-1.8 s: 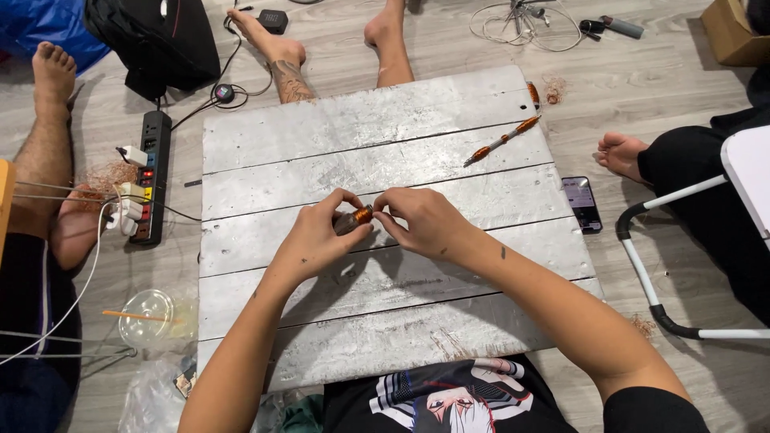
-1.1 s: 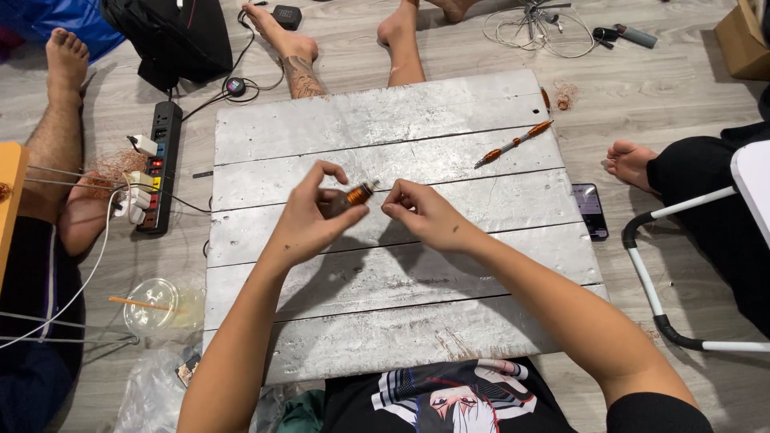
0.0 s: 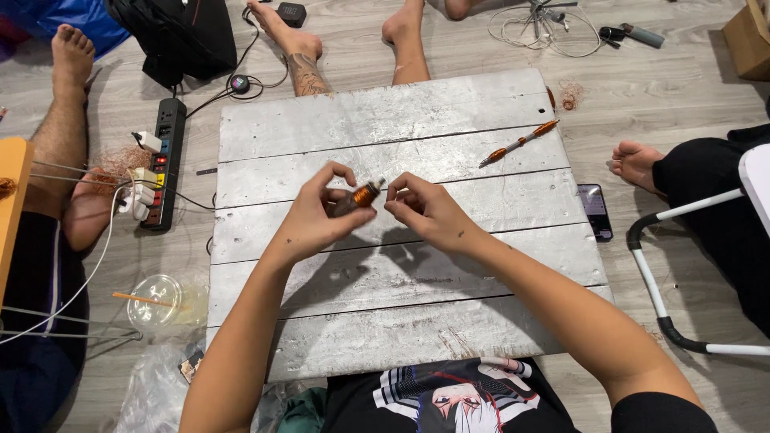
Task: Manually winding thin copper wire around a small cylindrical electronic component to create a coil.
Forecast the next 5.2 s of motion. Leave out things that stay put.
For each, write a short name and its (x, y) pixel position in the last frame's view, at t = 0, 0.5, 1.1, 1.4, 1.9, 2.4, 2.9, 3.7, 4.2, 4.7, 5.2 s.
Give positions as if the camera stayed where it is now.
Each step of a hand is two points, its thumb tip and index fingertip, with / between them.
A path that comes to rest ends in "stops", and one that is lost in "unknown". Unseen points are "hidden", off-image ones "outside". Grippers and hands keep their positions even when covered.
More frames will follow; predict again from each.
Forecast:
cylindrical motor armature with copper coil: (357, 198) (385, 245) (355, 199) (361, 216) (379, 241) (372, 203) (369, 198) (383, 219) (374, 198) (361, 193) (360, 190)
left hand: (370, 214)/(355, 183) (392, 256)/(381, 238) (362, 207)/(357, 194) (366, 239)/(367, 207) (378, 261)/(379, 236) (377, 221)/(372, 194) (373, 213)/(368, 178) (381, 232)/(377, 211) (374, 216)/(372, 183) (382, 193)/(379, 187) (360, 175)/(373, 181)
right hand: (390, 206)/(390, 205) (398, 206)/(398, 204) (385, 229)/(385, 229) (391, 222)/(391, 224) (398, 208)/(398, 203) (395, 206)/(395, 205) (398, 199)/(398, 198) (396, 207)/(400, 207) (396, 210)/(393, 207) (399, 203)/(387, 191) (390, 210)/(384, 186)

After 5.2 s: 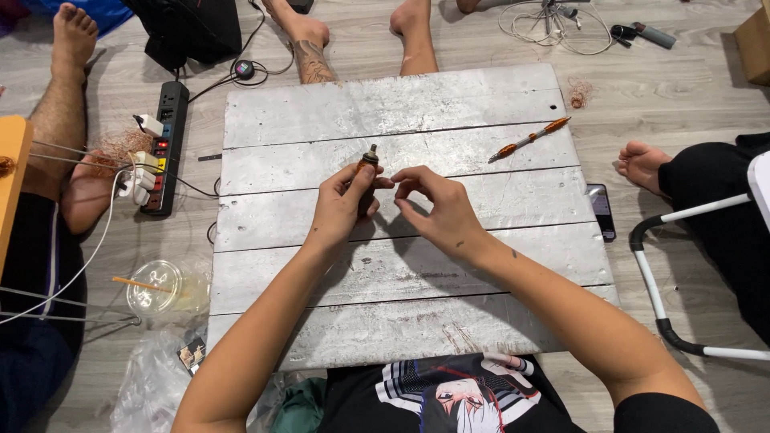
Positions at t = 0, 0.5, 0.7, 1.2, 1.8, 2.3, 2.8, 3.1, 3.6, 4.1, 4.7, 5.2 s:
cylindrical motor armature with copper coil: (367, 180) (374, 189) (379, 193) (366, 181) stops
thin copper wire strand: hidden hidden hidden (415, 140) hidden hidden hidden hidden (406, 154) (409, 145) (413, 150) (416, 149)
left hand: (368, 166)/(380, 172) (373, 173)/(388, 179) (380, 178)/(393, 185) (365, 164)/(381, 174) stops
right hand: (397, 202)/(391, 177) (419, 183)/(429, 125) (427, 166)/(427, 121) (447, 146)/(439, 142) (424, 176)/(418, 157) (435, 169)/(427, 161) (427, 185)/(415, 169) (416, 194)/(409, 173) (431, 171)/(429, 142) (441, 153)/(443, 137) (443, 146)/(445, 147) (446, 137)/(452, 140)

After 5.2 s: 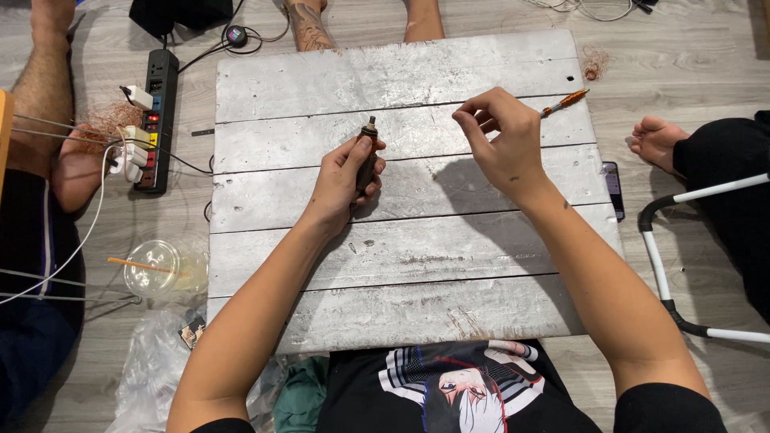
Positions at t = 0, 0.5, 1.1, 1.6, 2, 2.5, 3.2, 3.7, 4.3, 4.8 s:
cylindrical motor armature with copper coil: (366, 158) (368, 159) (375, 159) (380, 168) (382, 167) (399, 192) (399, 197) (403, 195) (403, 197) (403, 203)
left hand: (366, 136)/(383, 148) (367, 138)/(384, 149) (385, 157)/(391, 158) (401, 171)/(400, 161) (401, 172)/(400, 165) (411, 197)/(407, 175) (406, 195)/(415, 190) (414, 212)/(412, 199) (412, 214)/(413, 196) (405, 217)/(414, 196)
right hand: (455, 107)/(462, 111) (419, 156)/(418, 128) (403, 182)/(400, 164) (397, 188)/(396, 183) (408, 184)/(412, 182) (417, 180)/(407, 149) (429, 184)/(415, 178) (426, 185)/(415, 171) (455, 168)/(456, 143) (450, 176)/(436, 136)

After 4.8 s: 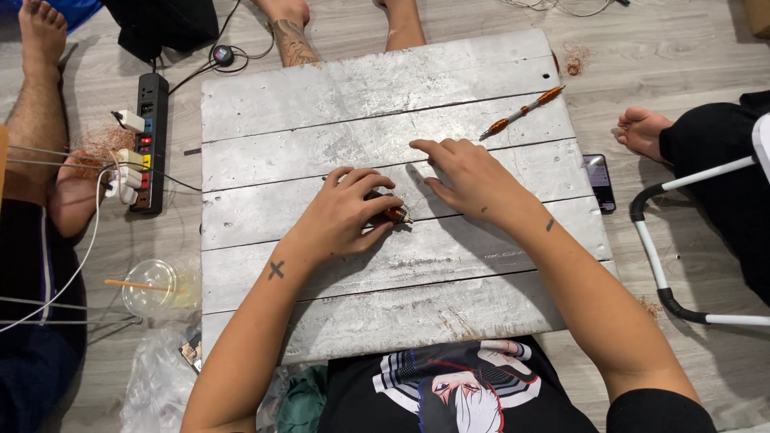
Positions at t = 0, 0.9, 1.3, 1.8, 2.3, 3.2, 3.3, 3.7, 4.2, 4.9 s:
thin copper wire strand: hidden (402, 193) (413, 171) (416, 163) (417, 164) (411, 171) (409, 168) (416, 180) (428, 178) hidden
left hand: (390, 225)/(397, 203) (390, 167)/(377, 157) (400, 166)/(405, 156) (403, 169)/(410, 160) (405, 172)/(412, 164) (405, 176)/(408, 168) (406, 177)/(409, 163) (392, 212)/(397, 190) (405, 231)/(401, 210) (394, 209)/(386, 194)
right hand: (431, 182)/(415, 144) (428, 182)/(414, 148) (439, 164)/(430, 145) (429, 167)/(426, 160) (425, 174)/(429, 168) (423, 164)/(424, 174) (422, 164)/(423, 172) (448, 150)/(443, 151) (467, 148)/(458, 135) (456, 154)/(428, 136)

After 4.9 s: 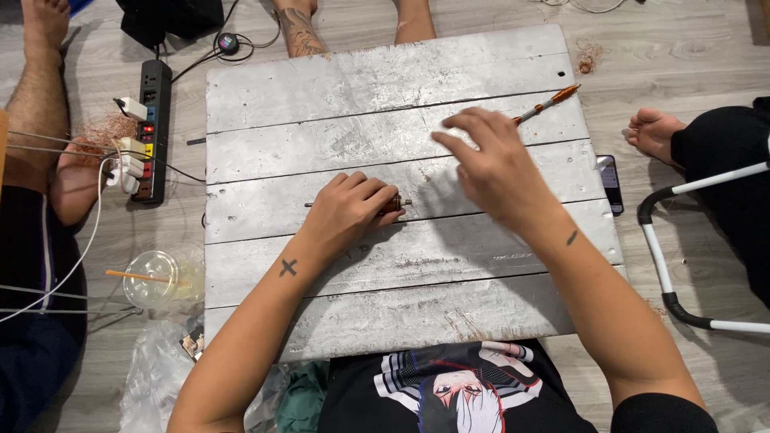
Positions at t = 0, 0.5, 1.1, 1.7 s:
cylindrical motor armature with copper coil: (384, 203) (385, 212) (369, 192) (360, 182)
left hand: (400, 207)/(392, 191) (404, 201)/(385, 195) (387, 189)/(373, 174) (378, 183)/(366, 167)
right hand: (466, 152)/(438, 133) (403, 220)/(379, 177) (404, 199)/(391, 182) (399, 214)/(397, 216)

